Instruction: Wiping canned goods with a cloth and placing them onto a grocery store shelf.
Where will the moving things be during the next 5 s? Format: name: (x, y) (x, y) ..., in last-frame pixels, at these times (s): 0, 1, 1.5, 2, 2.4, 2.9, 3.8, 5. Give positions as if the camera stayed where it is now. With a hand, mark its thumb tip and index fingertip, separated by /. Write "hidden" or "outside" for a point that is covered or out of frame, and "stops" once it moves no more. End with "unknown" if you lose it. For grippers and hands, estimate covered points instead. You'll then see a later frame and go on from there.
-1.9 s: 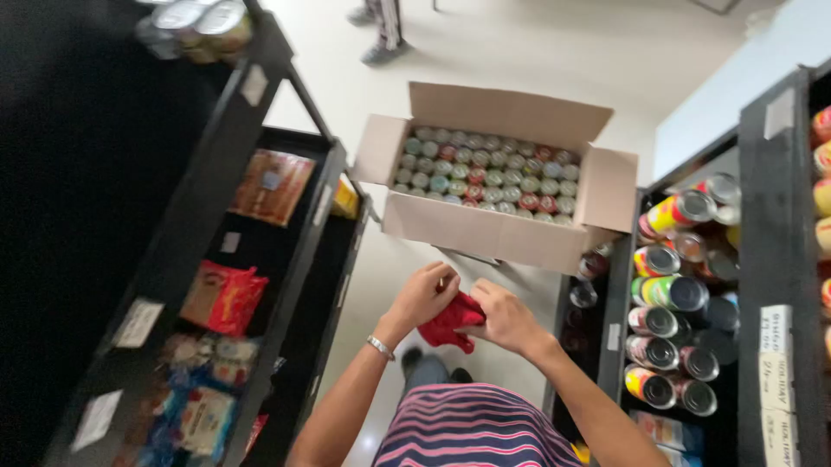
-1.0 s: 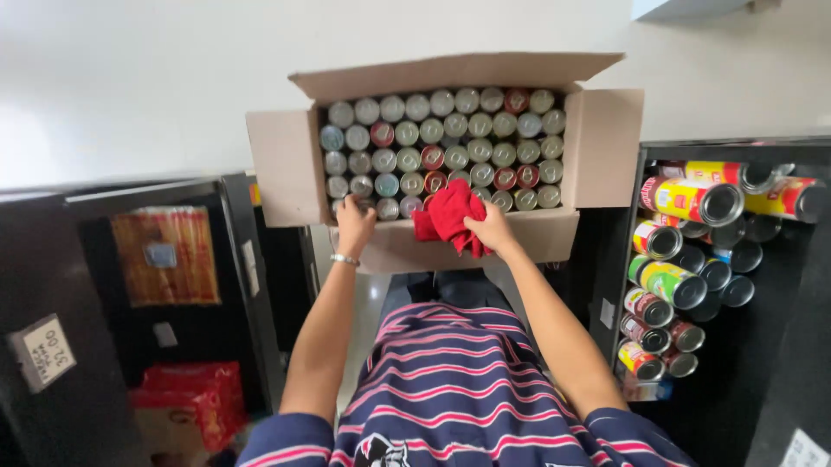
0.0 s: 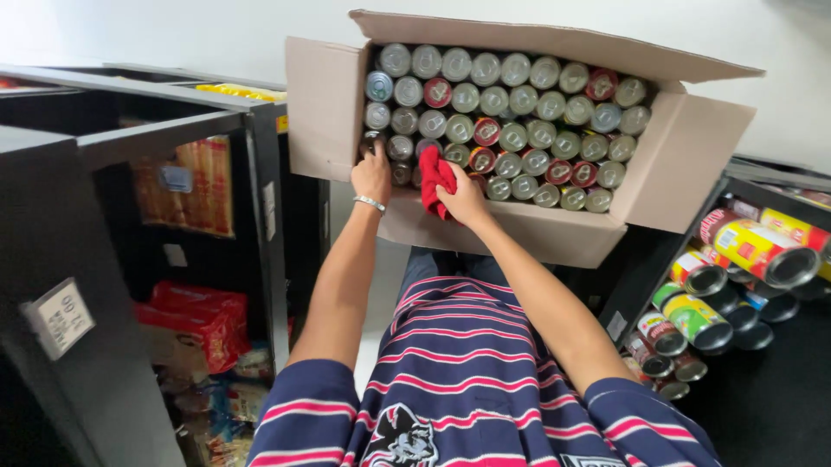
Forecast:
red cloth: (434, 179) (472, 230) (456, 382) (363, 344) outside outside outside outside
green and yellow labeled can: hidden (455, 239) (413, 382) outside hidden hidden outside outside
left hand: (378, 159)/(376, 138) (470, 242)/(446, 211) (455, 343)/(370, 339) outside/(385, 442) outside/(399, 450) (483, 457)/(440, 402) outside outside
right hand: (437, 184)/(444, 156) (476, 198)/(448, 189) (495, 409)/(456, 382) (414, 352)/(387, 317) outside outside outside outside

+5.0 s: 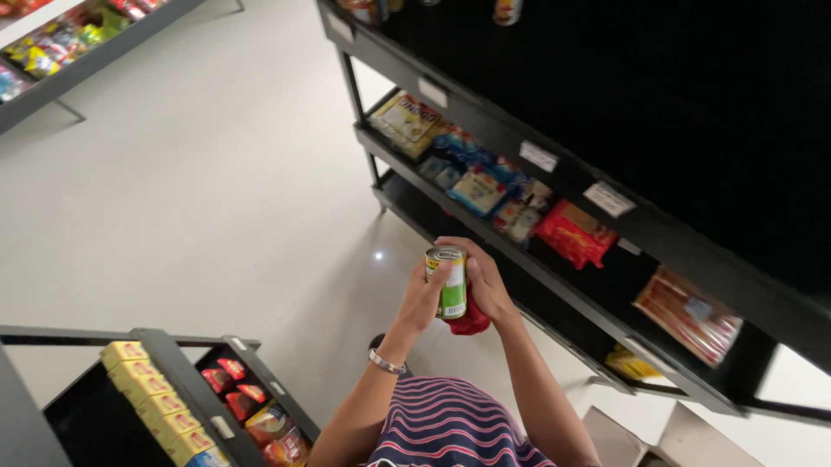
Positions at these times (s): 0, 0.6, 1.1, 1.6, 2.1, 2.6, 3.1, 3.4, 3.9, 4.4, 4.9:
red cloth: (470, 318) (294, 236) (295, 161) (317, 118) (380, 91) (381, 71) (359, 89) (355, 65) (412, 157) (525, 397) (613, 454)
green and yellow labeled can: (447, 282) (277, 219) (301, 134) (349, 97) (357, 93) outside outside outside outside hidden hidden
left hand: (450, 266)/(455, 258) (269, 207)/(296, 201) (297, 140)/(320, 133) (337, 116)/(370, 107) (347, 102)/(384, 96) (378, 74)/(383, 58) (357, 92)/(363, 75) (353, 64)/(358, 42) (412, 147)/(454, 128) (542, 383)/(575, 388) outside
right hand: (472, 252)/(449, 235) (261, 212)/(266, 183) (289, 132)/(298, 103) (332, 114)/(352, 82) (342, 105)/(366, 74) (390, 15)/outside outside (401, 12)/outside (401, 170)/(462, 141) (503, 414)/(532, 425) (608, 456)/(630, 463)

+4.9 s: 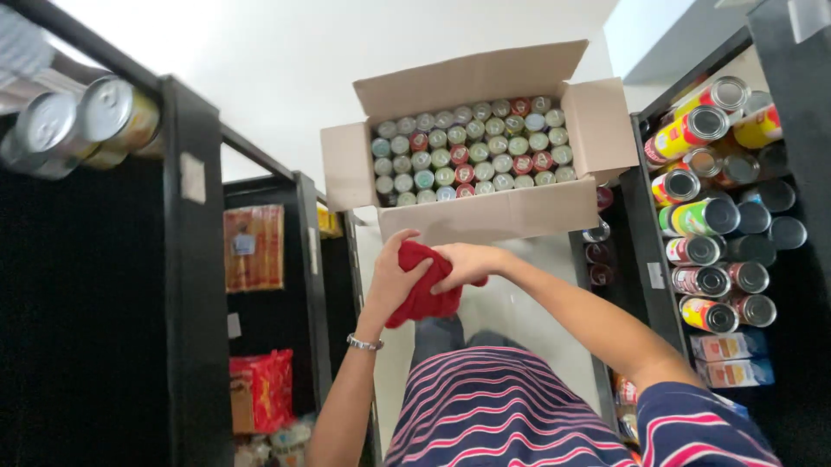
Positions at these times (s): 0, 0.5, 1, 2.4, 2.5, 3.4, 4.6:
red cloth: (426, 285) (477, 180) (443, 154) (442, 165) (435, 153) (472, 106) (411, 411)
green labeled can: hidden hidden hidden (389, 150) (407, 143) (437, 100) (450, 454)
left hand: (427, 258)/(415, 232) (431, 171)/(423, 168) (403, 194)/(384, 186) (389, 174)/(387, 143) (402, 166)/(397, 130) (458, 92)/(411, 98) outside
right hand: (431, 288)/(417, 260) (479, 182)/(481, 182) (440, 146)/(438, 153) (446, 152)/(444, 153) (439, 138)/(427, 147) (482, 93)/(462, 96) (420, 402)/(397, 418)

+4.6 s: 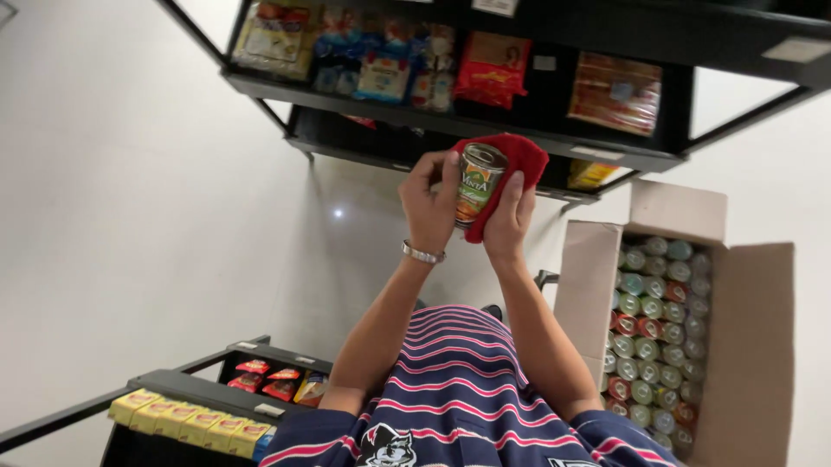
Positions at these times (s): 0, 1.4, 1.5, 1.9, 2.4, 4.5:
red cloth: (512, 166) (189, 130) (197, 110) (169, 51) (88, 33) (235, 96)
green labeled can: (476, 184) (224, 174) (232, 158) (230, 132) (127, 87) (221, 39)
left hand: (459, 152)/(461, 147) (210, 157)/(209, 145) (215, 146)/(216, 127) (191, 123)/(204, 71) (83, 52)/(82, 43) (231, 91)/(235, 83)
right hand: (523, 174)/(505, 153) (173, 145)/(146, 124) (178, 123)/(165, 118) (155, 53)/(158, 66) (104, 31)/(104, 29) (186, 42)/outside

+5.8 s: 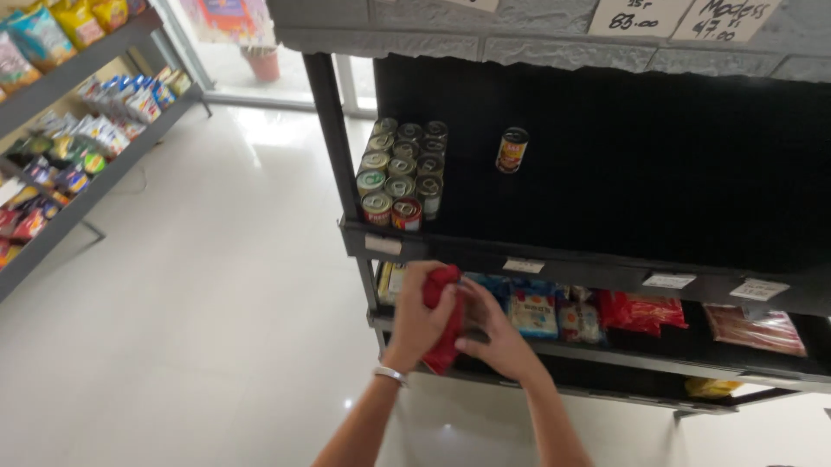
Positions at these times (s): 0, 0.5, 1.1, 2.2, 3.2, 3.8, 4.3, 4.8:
red cloth: (443, 315) (664, 411) outside outside outside outside outside (721, 376)
left hand: (450, 288)/(441, 263) (680, 426)/(698, 376) outside outside outside outside outside outside
right hand: (455, 338)/(467, 282) (640, 421)/(648, 373) outside outside outside outside outside (793, 408)/(744, 392)

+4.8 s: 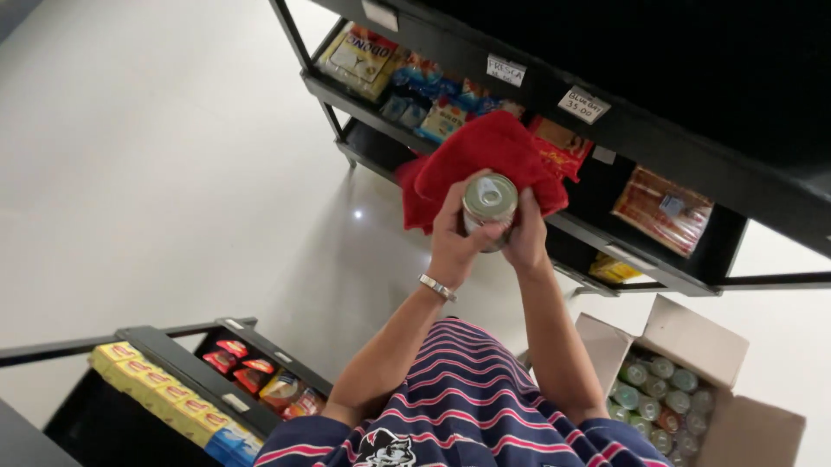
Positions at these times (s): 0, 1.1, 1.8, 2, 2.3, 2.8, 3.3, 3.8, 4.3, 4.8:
red cloth: (483, 156) (362, 161) (307, 160) (312, 131) (306, 123) (323, 146) (318, 131) (312, 116) (291, 124) (280, 22)
green can with red lettering: (490, 208) (318, 200) (233, 137) (230, 95) (244, 35) (280, 55) (322, 109) outside outside outside
left hand: (498, 224)/(481, 174) (325, 201)/(302, 177) (274, 162)/(247, 118) (271, 118)/(237, 69) (278, 76)/(274, 36) (304, 84)/(306, 52) (340, 116)/(339, 109) (313, 119)/(314, 94) (291, 123)/(294, 103) (281, 11)/outside
right hand: (521, 197)/(500, 180) (368, 199)/(355, 180) (289, 170)/(301, 147) (292, 130)/(305, 115) (318, 67)/(312, 72) (343, 98)/(337, 124) (322, 99)/(336, 88) outside outside (258, 17)/(316, 4)

